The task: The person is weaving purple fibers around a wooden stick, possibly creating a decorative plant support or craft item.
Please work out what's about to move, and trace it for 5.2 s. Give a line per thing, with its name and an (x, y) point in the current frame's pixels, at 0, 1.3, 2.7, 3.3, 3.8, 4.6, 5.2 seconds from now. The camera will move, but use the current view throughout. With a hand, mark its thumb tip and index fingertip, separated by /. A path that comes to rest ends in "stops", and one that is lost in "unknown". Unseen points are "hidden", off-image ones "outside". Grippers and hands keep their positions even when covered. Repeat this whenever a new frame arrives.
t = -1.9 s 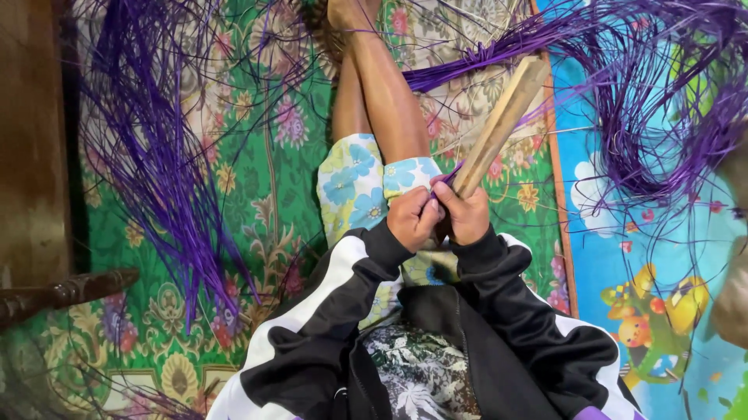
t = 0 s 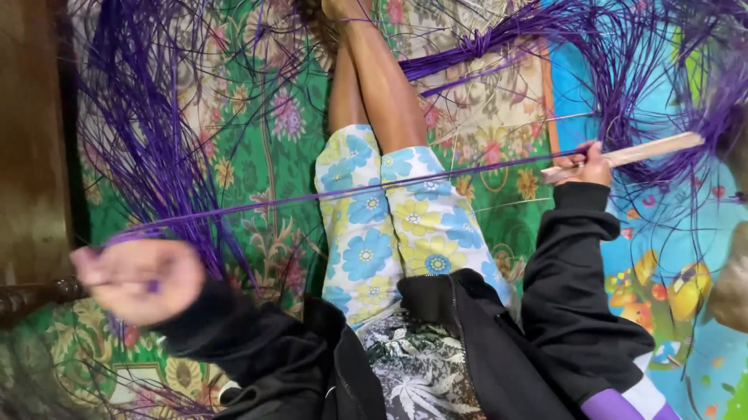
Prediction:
wooden stick: (625, 156) (645, 134) (557, 183) (557, 193) (490, 105) (567, 66) (665, 90)
small bunch of purple fibers: (356, 190) (432, 151) hidden hidden hidden hidden hidden
small bunch of purple fibers: hidden hidden hidden (451, 128) (441, 187) (461, 182) (418, 171)
left hand: (83, 267)/(91, 287) (278, 181)/(280, 168) (432, 148)/(442, 145) (430, 173)/(433, 181) (433, 198)/(434, 202) (433, 225)/(434, 233) (374, 223)/(379, 234)
right hand: (597, 140)/(588, 148) (614, 117)/(603, 123) (525, 204)/(505, 204) (526, 219)/(499, 228) (448, 177)/(454, 193) (530, 106)/(538, 119) (630, 108)/(650, 107)

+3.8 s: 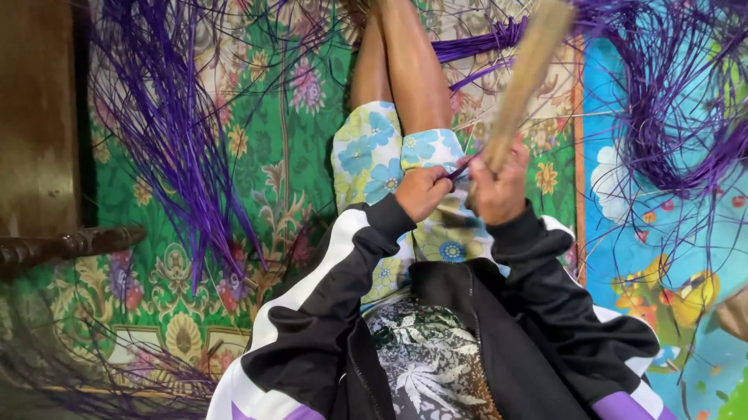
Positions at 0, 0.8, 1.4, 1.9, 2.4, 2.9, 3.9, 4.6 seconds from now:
wooden stick: (522, 87) (602, 57) (700, 90) (502, 97) (491, 109) (508, 116) (489, 70) (728, 133)
small bunch of purple fibers: (460, 170) (479, 167) (439, 152) (451, 169) (445, 166) (449, 166) (458, 180) (402, 154)
left hand: (449, 182)/(450, 186) (449, 208)/(448, 216) (389, 201)/(392, 213) (425, 198)/(427, 207) (425, 189)/(429, 180) (431, 191)/(432, 186) (452, 201)/(444, 205) (343, 191)/(344, 197)
right hand: (470, 160)/(473, 178) (557, 96)/(563, 110) (660, 106)/(682, 106) (468, 169)/(461, 184) (463, 174)/(454, 177) (462, 173)/(457, 178) (472, 124)/(486, 135) (700, 139)/(703, 144)

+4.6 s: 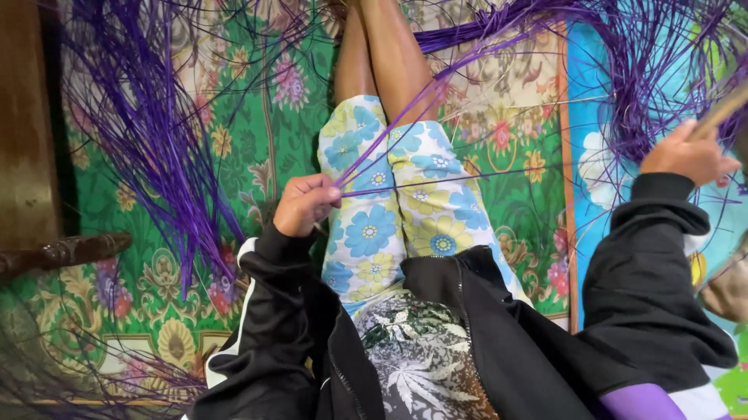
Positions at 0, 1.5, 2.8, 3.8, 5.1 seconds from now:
wooden stick: (721, 111) (524, 45) (503, 74) (407, 85) (605, 59)
small bunch of purple fibers: (392, 152) (472, 171) (429, 169) (424, 182) (430, 182)
left hand: (334, 192)/(335, 199) (450, 214)/(441, 232) (409, 191)/(404, 203) (419, 200)/(416, 211) (342, 231)/(346, 225)
right hand: (692, 119)/(696, 123) (489, 91)/(504, 99) (465, 160)/(451, 161) (423, 158)/(419, 154) (557, 114)/(562, 126)

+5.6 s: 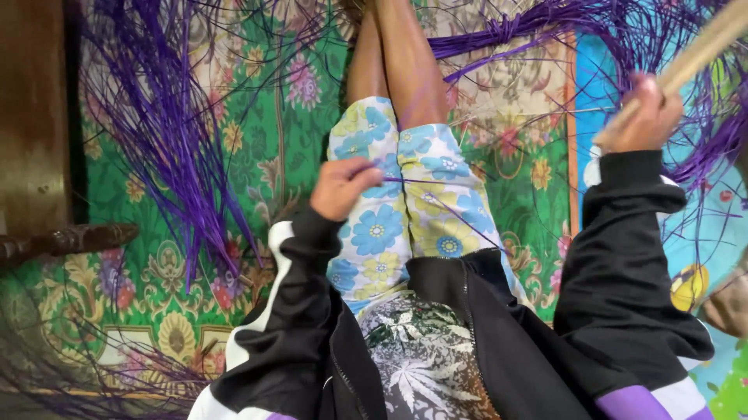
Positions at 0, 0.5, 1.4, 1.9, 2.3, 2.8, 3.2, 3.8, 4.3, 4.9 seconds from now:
wooden stick: (680, 72) (412, 65) (445, 60) (571, 53) (682, 80) (522, 70) (373, 115) (495, 56) (622, 55) (623, 144)
small bunch of purple fibers: (438, 184) (428, 170) (426, 171) (451, 213) (407, 181) (450, 163) (409, 184) (448, 185) (447, 187) (393, 100)
left hand: (374, 176)/(377, 171) (420, 182)/(416, 190) (430, 194)/(417, 207) (401, 254)/(388, 265) (238, 213)/(239, 223) (421, 189)/(422, 187) (411, 177)/(397, 193) (437, 222)/(424, 238) (357, 244)/(362, 252) (383, 133)/(397, 141)
right hand: (646, 85)/(637, 88) (423, 144)/(431, 152) (420, 112)/(436, 125) (524, 97)/(542, 99) (628, 121)/(631, 128) (487, 122)/(475, 106) (398, 159)/(415, 155) (465, 103)/(481, 99) (574, 106)/(581, 104) (555, 176)/(557, 157)

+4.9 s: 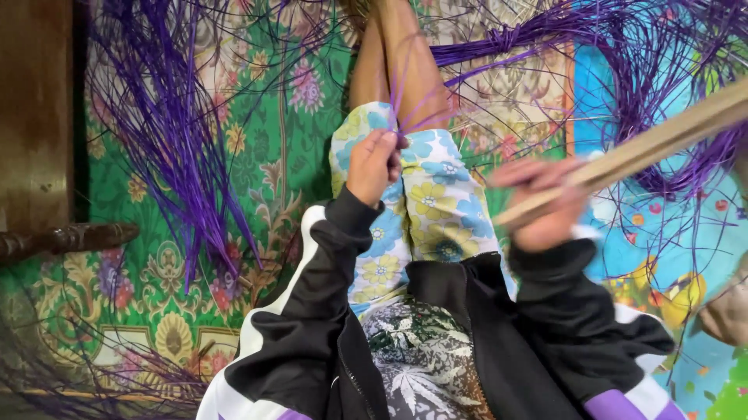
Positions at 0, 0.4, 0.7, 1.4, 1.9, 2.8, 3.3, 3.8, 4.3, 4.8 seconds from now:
wooden stick: (625, 157) (604, 177) (603, 167) (586, 60) (665, 83) (431, 138) (521, 71) (596, 62) (687, 98) (631, 91)
small bunch of purple fibers: (400, 105) (467, 164) (466, 162) (437, 143) (430, 155) (423, 187) (431, 166) (447, 176) (433, 176) (436, 176)
left hand: (389, 137)/(402, 146) (435, 179)/(446, 196) (439, 182)/(445, 198) (403, 190)/(404, 199) (290, 168)/(288, 173) (425, 184)/(415, 202) (427, 176)/(425, 187) (408, 200)/(407, 214) (296, 203)/(297, 218) (398, 207)/(395, 206)
right hand: (558, 186)/(560, 168) (481, 188)/(463, 164) (458, 174)/(441, 173) (519, 104)/(527, 106) (589, 124)/(596, 123) (421, 170)/(429, 177) (438, 132)/(443, 143) (531, 98)/(540, 108) (635, 117)/(639, 124) (585, 124)/(566, 102)

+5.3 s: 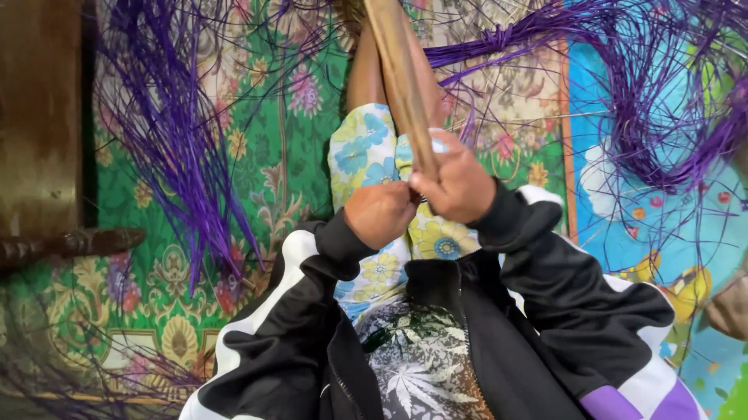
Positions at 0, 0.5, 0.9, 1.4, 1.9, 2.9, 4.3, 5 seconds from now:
wooden stick: (403, 82) (437, 74) (551, 53) (630, 63) (507, 69) (503, 70) (658, 97) (463, 91)
small bunch of purple fibers: (418, 194) (414, 183) (437, 223) (401, 177) (460, 148) (451, 168) (443, 161) (429, 178)
left hand: (412, 198)/(405, 200) (417, 204)/(402, 210) (386, 300)/(370, 312) (209, 261)/(211, 242) (457, 166)/(461, 146) (456, 176)/(444, 184) (407, 171)/(406, 170) (409, 175)/(412, 179)
right hand: (411, 178)/(417, 177) (415, 142)/(422, 141) (507, 103)/(514, 101) (571, 112)/(575, 109) (472, 134)/(491, 147) (458, 123)/(461, 126) (598, 116)/(597, 97) (444, 141)/(439, 160)

